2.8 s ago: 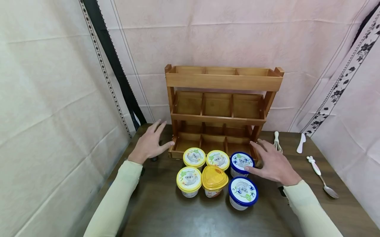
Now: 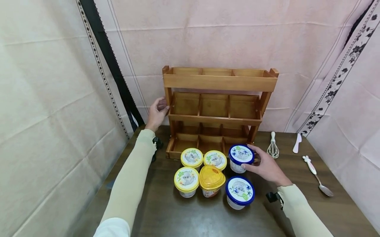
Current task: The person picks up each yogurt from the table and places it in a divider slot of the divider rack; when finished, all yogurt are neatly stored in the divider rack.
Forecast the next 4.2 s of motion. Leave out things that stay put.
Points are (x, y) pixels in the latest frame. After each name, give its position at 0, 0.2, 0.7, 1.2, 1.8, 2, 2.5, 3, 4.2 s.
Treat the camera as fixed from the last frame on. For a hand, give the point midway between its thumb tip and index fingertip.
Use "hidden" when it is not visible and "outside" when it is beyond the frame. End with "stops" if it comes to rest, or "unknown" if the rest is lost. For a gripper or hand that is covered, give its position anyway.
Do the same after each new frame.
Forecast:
yogurt cup with blue-rimmed lid: (241, 158) (241, 156) (240, 149) (239, 145) stops
right hand: (244, 155) (243, 152) (243, 146) (244, 142) (242, 142) (241, 144) (241, 146) (246, 142) (242, 173)

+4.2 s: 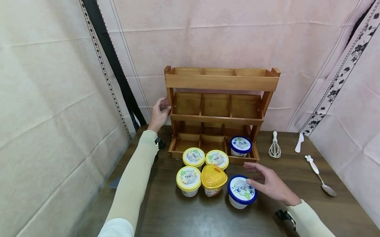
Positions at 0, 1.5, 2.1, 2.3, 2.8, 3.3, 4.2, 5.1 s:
yogurt cup with blue-rimmed lid: (242, 192) (244, 177) (243, 158) (241, 153) (235, 143) (227, 139) (214, 137) (212, 141)
right hand: (243, 172) (244, 171) (244, 153) (242, 149) (236, 139) (228, 135) (215, 134) (212, 139)

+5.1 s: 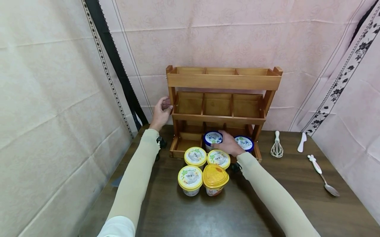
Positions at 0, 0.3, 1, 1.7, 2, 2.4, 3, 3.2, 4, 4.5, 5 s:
yogurt cup with round yellow-rimmed lid: (218, 161) (218, 161) (218, 161) (218, 161) (218, 161) (219, 161) (223, 156) (223, 152) (208, 139) (198, 135) (190, 134)
right hand: (214, 138) (215, 137) (221, 147) (221, 160) (221, 163) (221, 162) (226, 156) (226, 151) (211, 139) (201, 135) (193, 134)

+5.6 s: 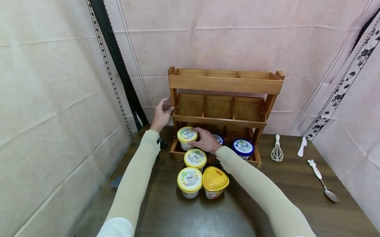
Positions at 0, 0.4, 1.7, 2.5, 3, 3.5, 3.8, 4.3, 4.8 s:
yogurt cup with triangular golden lid: (215, 182) (215, 182) (215, 182) (215, 182) (215, 182) (214, 182) (215, 180) (222, 167) (232, 143)
right hand: (189, 136) (187, 139) (197, 138) (208, 152) (213, 166) (215, 178) (215, 175) (223, 162) (234, 141)

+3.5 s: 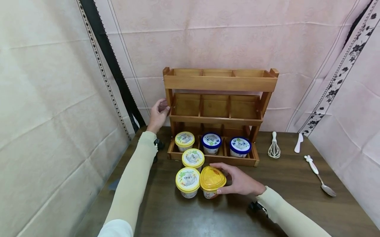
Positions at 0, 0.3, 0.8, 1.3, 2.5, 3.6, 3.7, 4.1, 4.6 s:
yogurt cup with triangular golden lid: (212, 182) (213, 179) (219, 166) (228, 141) (247, 106) stops
right hand: (212, 177) (213, 175) (221, 161) (230, 140) (249, 105) (253, 107) (252, 109) (245, 119) (226, 129)

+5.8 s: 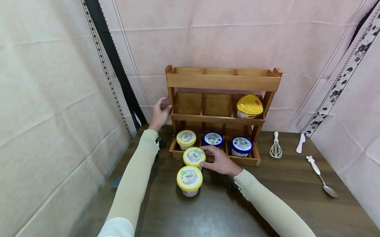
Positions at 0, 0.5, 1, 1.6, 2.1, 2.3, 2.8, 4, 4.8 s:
yogurt cup with round yellow-rimmed lid: (194, 158) (193, 159) (194, 156) (198, 145) (207, 128) (210, 119) (215, 104) stops
right hand: (198, 156) (196, 160) (197, 156) (202, 146) (211, 129) (214, 120) (216, 105) (219, 107) (217, 122)

